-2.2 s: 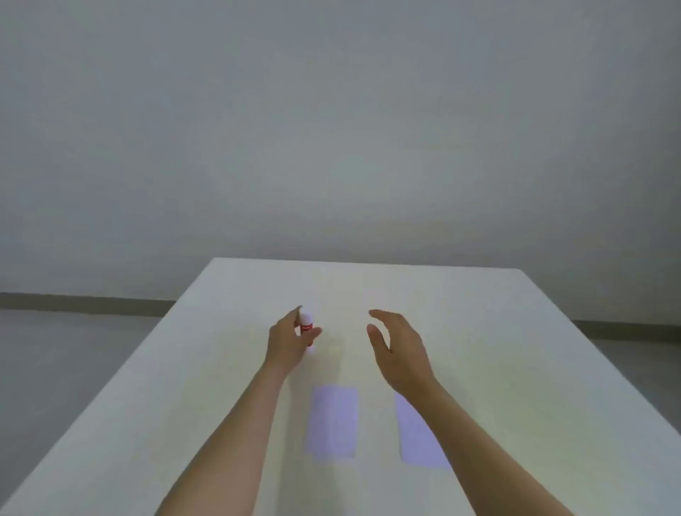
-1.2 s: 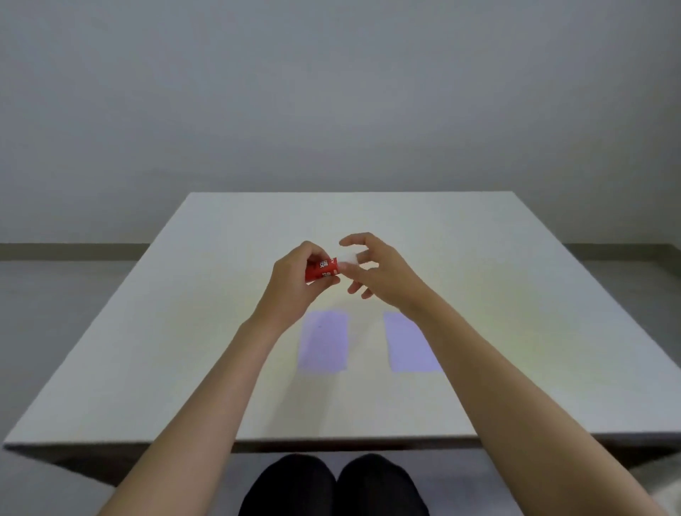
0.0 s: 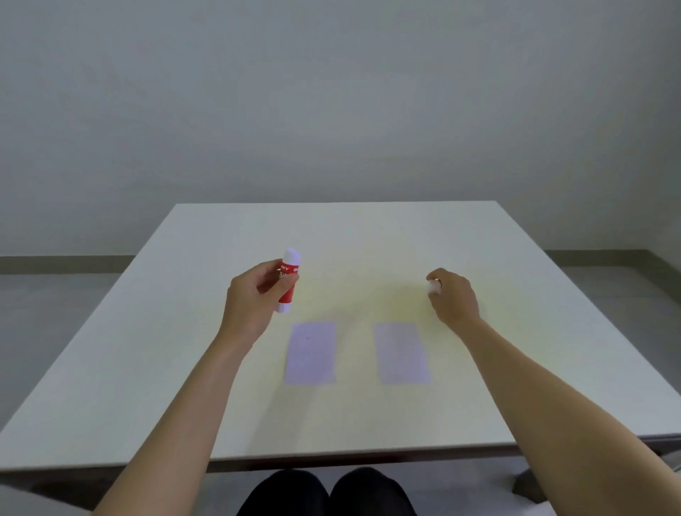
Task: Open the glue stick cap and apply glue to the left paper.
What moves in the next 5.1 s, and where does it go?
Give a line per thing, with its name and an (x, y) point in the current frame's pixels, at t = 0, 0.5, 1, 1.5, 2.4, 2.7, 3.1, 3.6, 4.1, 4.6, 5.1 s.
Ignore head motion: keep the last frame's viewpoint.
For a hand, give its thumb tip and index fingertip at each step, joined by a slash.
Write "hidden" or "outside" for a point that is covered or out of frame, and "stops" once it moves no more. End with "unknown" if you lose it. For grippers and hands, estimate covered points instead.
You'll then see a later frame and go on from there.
red glue stick: (287, 281) (303, 276) (312, 268) (317, 269) (318, 271) (314, 273) (317, 273) (318, 278) (319, 281) (351, 288) (317, 318)
left hand: (293, 275)/(296, 269) (301, 268)/(307, 267) (310, 258)/(315, 261) (317, 260)/(323, 260) (315, 261)/(318, 259) (313, 264)/(318, 262) (316, 266)/(320, 262) (315, 269)/(322, 269) (316, 274)/(322, 274) (284, 353)/(287, 310) (296, 376)/(297, 317)
right hand: (437, 286)/(429, 280) (419, 291)/(423, 260) (326, 281)/(328, 277) (343, 271)/(332, 272) (341, 269)/(329, 302) (338, 272)/(324, 293) (340, 275)/(329, 281) (353, 274)/(337, 295) (344, 279)/(334, 310) (354, 286)/(348, 286) (311, 318)/(314, 322)

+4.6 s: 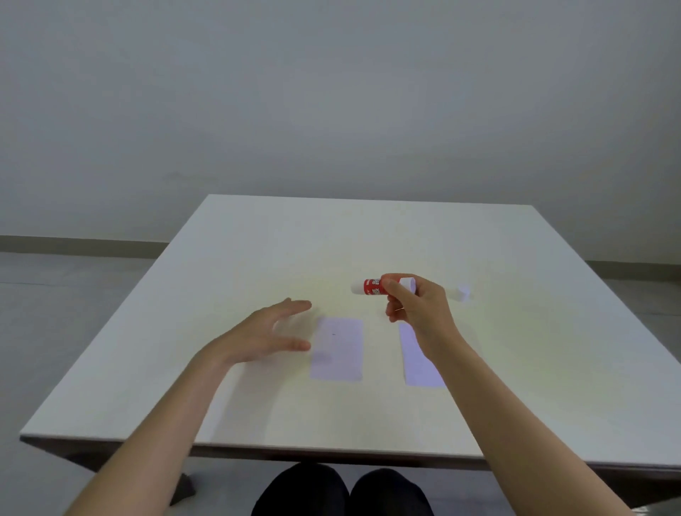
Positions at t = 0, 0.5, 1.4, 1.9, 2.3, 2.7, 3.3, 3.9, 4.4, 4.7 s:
red glue stick: (382, 286) (346, 314) (347, 339) (360, 355) (375, 342) (385, 327) (356, 320) (340, 329) (371, 329) (366, 346)
left hand: (313, 347)/(315, 304) (321, 371)/(324, 312) (322, 372)/(324, 310) (324, 381)/(325, 312) (322, 374)/(324, 312) stops
right hand: (385, 284)/(379, 283) (340, 314)/(342, 318) (341, 340)/(341, 342) (355, 355)/(352, 352) (371, 341)/(369, 340) (379, 327)/(378, 326) (350, 318)/(350, 321) (334, 327)/(333, 328) (369, 325)/(368, 324) (363, 341)/(360, 341)

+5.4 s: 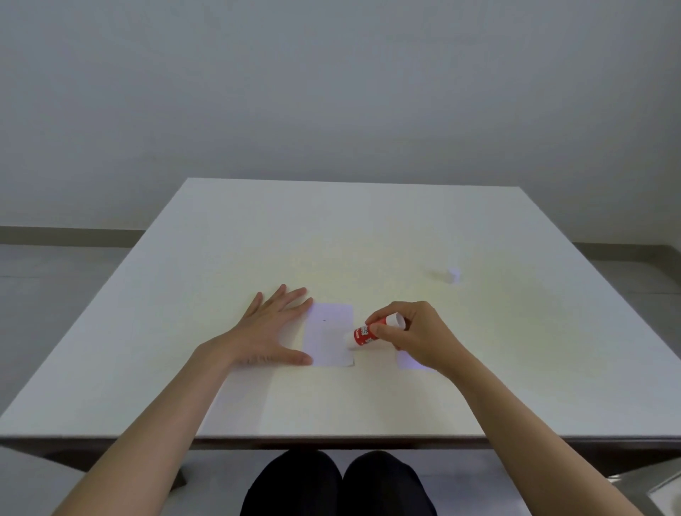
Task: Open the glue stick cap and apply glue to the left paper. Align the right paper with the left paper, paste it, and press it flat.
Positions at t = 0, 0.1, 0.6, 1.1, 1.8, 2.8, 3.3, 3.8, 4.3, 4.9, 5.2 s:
red glue stick: (376, 330) (377, 339) (384, 301) (320, 265) (270, 264) stops
white paper slip with black lines on one side: (329, 334) (329, 334) (329, 334) (329, 334) (329, 334) (323, 321) (385, 285) (423, 300) (421, 327) (423, 330) (423, 332)
left hand: (314, 361)/(312, 295) (313, 359)/(312, 295) (315, 346)/(313, 289) (322, 262)/(326, 265) (271, 261)/(273, 274) (276, 288)/(267, 283) (355, 306)/(362, 309) (389, 298)/(393, 305) (391, 327)/(392, 333) stops
right hand: (373, 325)/(367, 327) (373, 332)/(368, 334) (394, 298)/(383, 299) (358, 286)/(350, 291) (409, 312)/(402, 307) (335, 372)/(323, 368) (422, 291)/(416, 290) (450, 307)/(447, 314) (440, 338)/(446, 347) (445, 341)/(449, 346) (446, 343)/(450, 348)

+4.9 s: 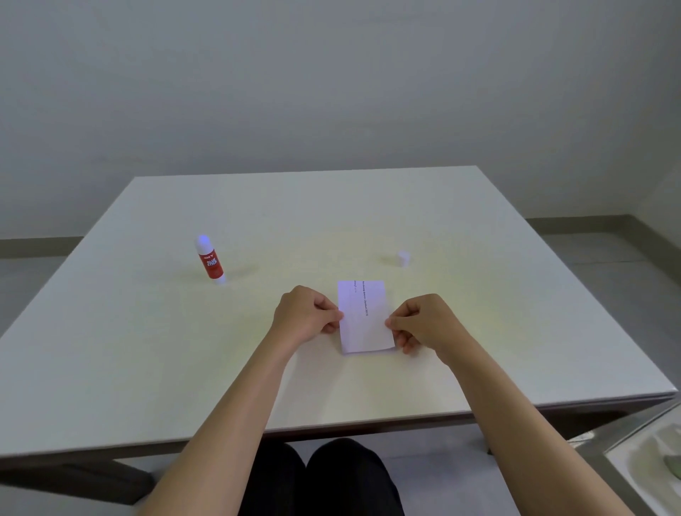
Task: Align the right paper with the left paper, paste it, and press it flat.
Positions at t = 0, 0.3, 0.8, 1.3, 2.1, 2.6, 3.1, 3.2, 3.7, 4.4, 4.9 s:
white paper slip with black lines on one side: (365, 316) (365, 318) (365, 320) (365, 323) (364, 323) (355, 324) (334, 330) (321, 332) (301, 334) (304, 335) (314, 327)
left hand: (338, 315)/(338, 320) (336, 317)/(336, 321) (336, 321)/(334, 325) (345, 318)/(350, 290) (355, 354)/(342, 289) (355, 355)/(346, 291) (338, 343)/(335, 292) (322, 346)/(322, 294) (299, 361)/(296, 300) (297, 365)/(296, 299) (296, 366)/(297, 299)
right hand: (391, 325)/(394, 330) (393, 326)/(394, 331) (398, 330)/(397, 333) (398, 329)/(399, 331) (383, 318)/(380, 312) (366, 324)/(364, 284) (341, 337)/(347, 290) (327, 339)/(334, 291) (296, 356)/(298, 307) (315, 337)/(309, 293) (318, 375)/(311, 322)

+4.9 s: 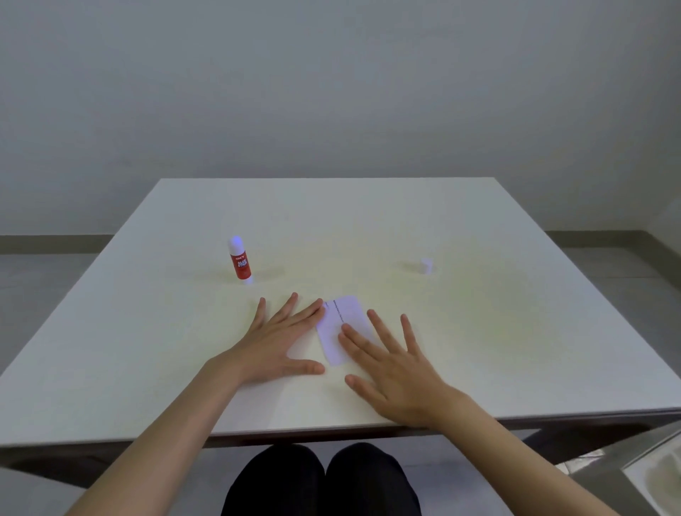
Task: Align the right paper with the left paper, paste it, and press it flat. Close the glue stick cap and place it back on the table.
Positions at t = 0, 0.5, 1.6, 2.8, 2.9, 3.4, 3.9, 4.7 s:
red glue stick: (240, 262) (240, 262) (240, 262) (240, 262) (240, 262) (240, 262) (241, 262) (312, 274)
white paper slip with black lines on one side: (343, 329) (337, 330) (329, 335) (333, 336) (333, 335) (327, 332) stops
left hand: (325, 366)/(324, 301) (328, 364)/(326, 302) (329, 365)/(326, 300) (328, 363)/(324, 298) (328, 363)/(323, 297) (305, 301)/(296, 266) (250, 264)/(241, 259) (320, 274)/(324, 269)
right hand: (350, 375)/(340, 325) (336, 382)/(337, 355) (333, 337)/(335, 295) (352, 348)/(349, 309) (356, 346)/(349, 308) (379, 296)/(387, 259) (408, 269)/(421, 245) (312, 303)/(307, 311)

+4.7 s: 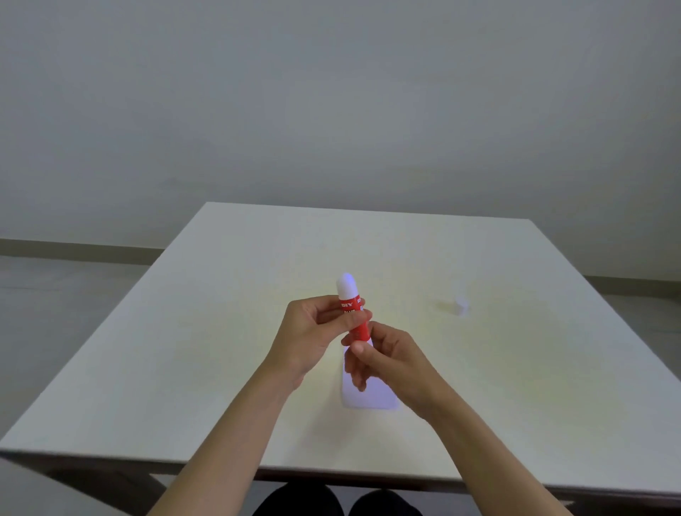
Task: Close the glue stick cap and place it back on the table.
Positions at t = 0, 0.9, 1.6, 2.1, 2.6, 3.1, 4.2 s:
red glue stick: (354, 312) (365, 309) (345, 316) (306, 317) (328, 321) (334, 325) (307, 297)
white glue stick cap: (461, 307) (461, 307) (461, 307) (448, 307) (365, 308) (363, 316) (306, 281)
left hand: (363, 312)/(366, 308) (377, 310)/(373, 303) (352, 316)/(354, 314) (319, 324)/(323, 300) (343, 329)/(347, 302) (352, 329)/(355, 310) (325, 297)/(298, 295)
right hand: (352, 340)/(345, 347) (351, 338)/(374, 329) (370, 334)/(395, 306) (443, 311)/(442, 298) (366, 317)/(363, 299) (352, 319)/(356, 305) (391, 305)/(388, 297)

